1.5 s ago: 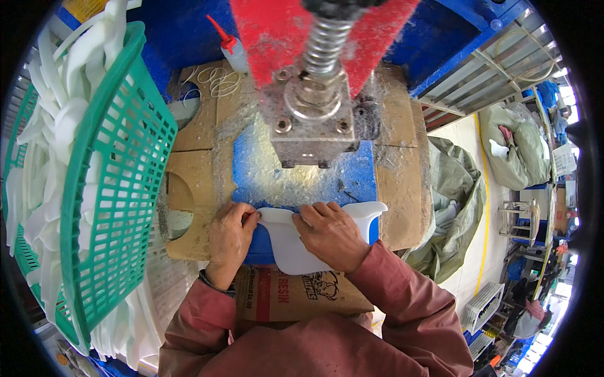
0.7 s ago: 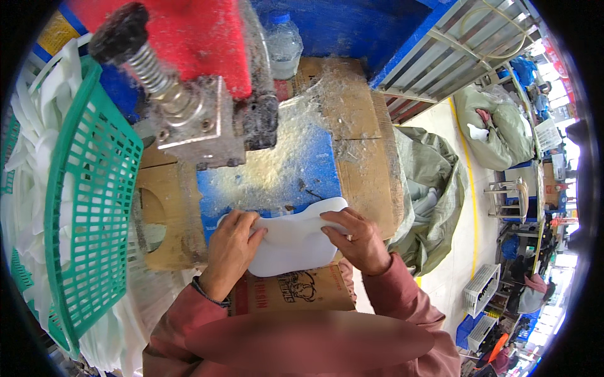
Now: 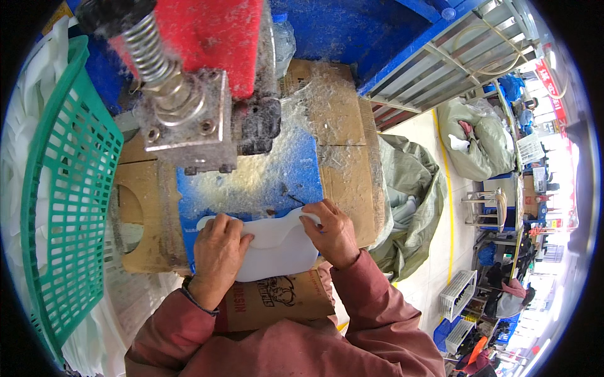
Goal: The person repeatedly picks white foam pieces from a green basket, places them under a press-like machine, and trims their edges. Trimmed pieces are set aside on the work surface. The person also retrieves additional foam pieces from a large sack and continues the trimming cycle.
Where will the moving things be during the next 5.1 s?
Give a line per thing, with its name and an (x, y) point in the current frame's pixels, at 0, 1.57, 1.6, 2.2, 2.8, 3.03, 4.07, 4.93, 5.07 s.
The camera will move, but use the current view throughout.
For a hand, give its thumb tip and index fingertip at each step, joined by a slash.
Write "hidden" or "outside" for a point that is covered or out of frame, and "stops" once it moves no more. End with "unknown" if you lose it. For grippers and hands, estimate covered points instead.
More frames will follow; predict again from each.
white foam piece: (269, 245) (250, 238) (250, 238) (248, 237) (282, 231) (284, 227) (108, 353) hidden hidden
left hand: (247, 239)/(238, 228) (292, 243)/(294, 222) (293, 243)/(294, 222) (291, 237)/(293, 223) (281, 213)/(287, 207) (289, 209)/(290, 198) outside/(109, 367) (51, 321)/(47, 316) unknown
right hand: (305, 219)/(306, 210) (320, 209)/(323, 207) (320, 209)/(323, 208) (318, 206)/(326, 205) (322, 195)/(320, 191) (316, 202)/(318, 192) (250, 305)/(227, 293) (284, 285)/(278, 269) (294, 291)/(289, 277)

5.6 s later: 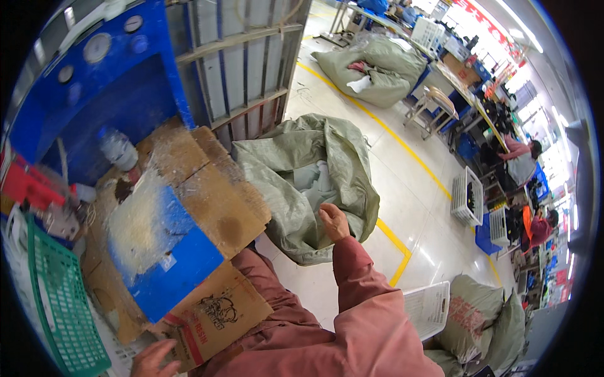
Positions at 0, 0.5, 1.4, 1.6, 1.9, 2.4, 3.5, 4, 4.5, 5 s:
green woven sack: (307, 184) (308, 184) (303, 159) (307, 157) (288, 134) stops
bunch of white foam pieces: (313, 184) (313, 184) (313, 184) (313, 184) (313, 184) (322, 182) (326, 198) (336, 181) (342, 188) (346, 197)
left hand: (176, 364)/(172, 344) (257, 298)/(259, 279) (282, 283)/(288, 266) (282, 282)/(288, 267) (282, 277)/(287, 264) (278, 281)/(283, 268) (281, 278)/(284, 272) (288, 283)/(287, 277) (287, 302)/(295, 290) (287, 310)/(293, 296)
right hand: (316, 210)/(317, 207) (264, 255)/(259, 248) (352, 155)/(359, 150) (369, 138)/(376, 128) (339, 167)/(341, 164) (318, 186)/(345, 177) (339, 190)/(354, 185) (359, 172)/(371, 165) (367, 174)/(376, 166) (375, 202)/(376, 194)

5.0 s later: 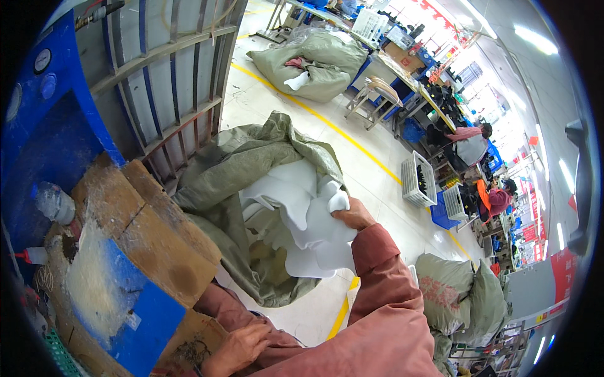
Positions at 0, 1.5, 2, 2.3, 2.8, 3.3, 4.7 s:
bunch of white foam pieces: (302, 217) (262, 253) (276, 269) (190, 263) (126, 207) (118, 202) (126, 208)
left hand: (269, 343)/(271, 328) (175, 228)/(174, 216) (192, 303)/(191, 286) (154, 344)/(142, 326) (88, 260)/(82, 251) (56, 238)/(50, 226) (225, 285)/(231, 278)
right hand: (333, 214)/(332, 204) (332, 271)/(318, 242) (327, 271)/(313, 247) (234, 231)/(216, 204) (155, 185)/(158, 180) (150, 179)/(153, 176) (258, 221)/(263, 197)

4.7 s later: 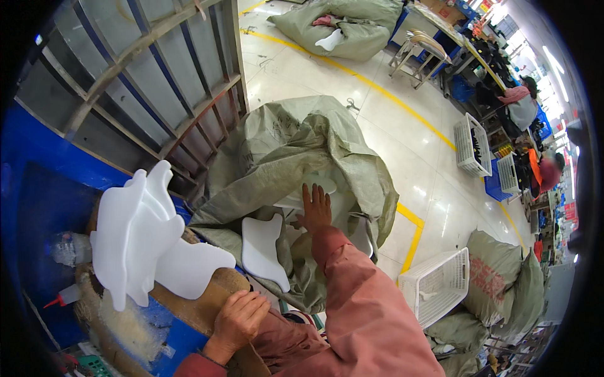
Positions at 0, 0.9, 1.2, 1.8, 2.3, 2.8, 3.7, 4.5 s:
small bunch of white foam pieces: (302, 196) (329, 175) (334, 257) (127, 193) stops
left hand: (260, 311)/(267, 303) (258, 305)/(265, 298) (266, 303)/(267, 299) (264, 298)/(266, 295) (261, 305)/(266, 295) (262, 310)/(265, 301) (266, 327)/(273, 318) (264, 322)/(269, 314)
right hand: (300, 214)/(305, 186) (359, 182)/(355, 174) (380, 241)/(367, 222) (147, 226)/(160, 214) (316, 204)/(319, 198) (294, 92)/(294, 82) (312, 176)/(314, 164) (305, 181)/(300, 160)

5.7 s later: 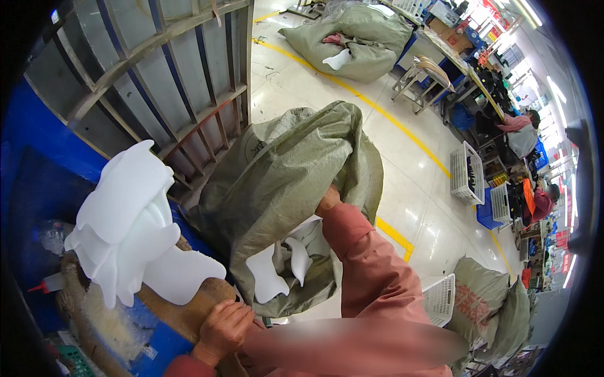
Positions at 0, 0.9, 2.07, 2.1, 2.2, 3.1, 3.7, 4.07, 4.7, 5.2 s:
green woven sack: (288, 198) (290, 192) (274, 199) (273, 199) (278, 199) (321, 268) (305, 182) (292, 202) (285, 224) (276, 231)
thick bunch of white foam pieces: (307, 226) (327, 250) (332, 230) (336, 234) (355, 240) (232, 189) (115, 205) stops
bunch of white foam pieces: hidden hidden hidden hidden hidden hidden hidden hidden (312, 186) (299, 201)
left hand: (246, 322)/(251, 314) (246, 313)/(251, 309) (269, 271)/(260, 257) (269, 270)/(262, 259) (269, 266)/(261, 256) (270, 270)/(270, 265) (271, 280)/(272, 278) (255, 280)/(256, 269) (241, 293)/(245, 279) (237, 298)/(238, 286)
right hand: (298, 195)/(298, 179) (332, 221)/(331, 197) (339, 214)/(332, 185) (349, 218)/(341, 188) (378, 228)/(369, 199) (328, 202)/(315, 163) (192, 276)/(187, 258) (305, 228)/(299, 225) (315, 158)/(323, 141) (303, 177)/(308, 163)

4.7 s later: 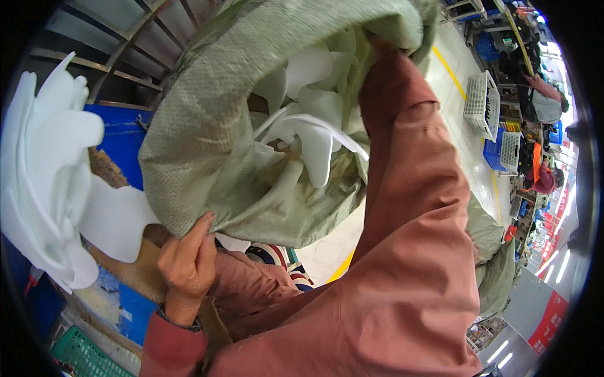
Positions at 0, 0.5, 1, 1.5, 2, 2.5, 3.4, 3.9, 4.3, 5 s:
green woven sack: (274, 118) (267, 122) (274, 128) (273, 131) (283, 116) (292, 95) (295, 97) (287, 92) (295, 102) (247, 60)
bunch of white foam pieces: (310, 71) (291, 89) (274, 109) (315, 94) (318, 147) (325, 141) (325, 174) (338, 122) (330, 142) (371, 307)
left hand: (204, 233)/(206, 215) (200, 241)/(199, 224) (201, 235)/(202, 216) (201, 235)/(202, 216) (204, 238)/(206, 218) (214, 242)/(214, 223) (211, 235)/(214, 218) (213, 235)/(214, 217) (212, 231)/(214, 212) (243, 197)/(240, 182)
right hand: (316, 35)/(328, 16) (298, 60)/(306, 44) (290, 92)/(292, 86) (335, 67)/(335, 58) (331, 129)/(322, 122) (316, 126)/(316, 102) (317, 177)/(313, 169) (300, 134)/(293, 128) (332, 156)/(317, 128) (499, 360)/(561, 108)

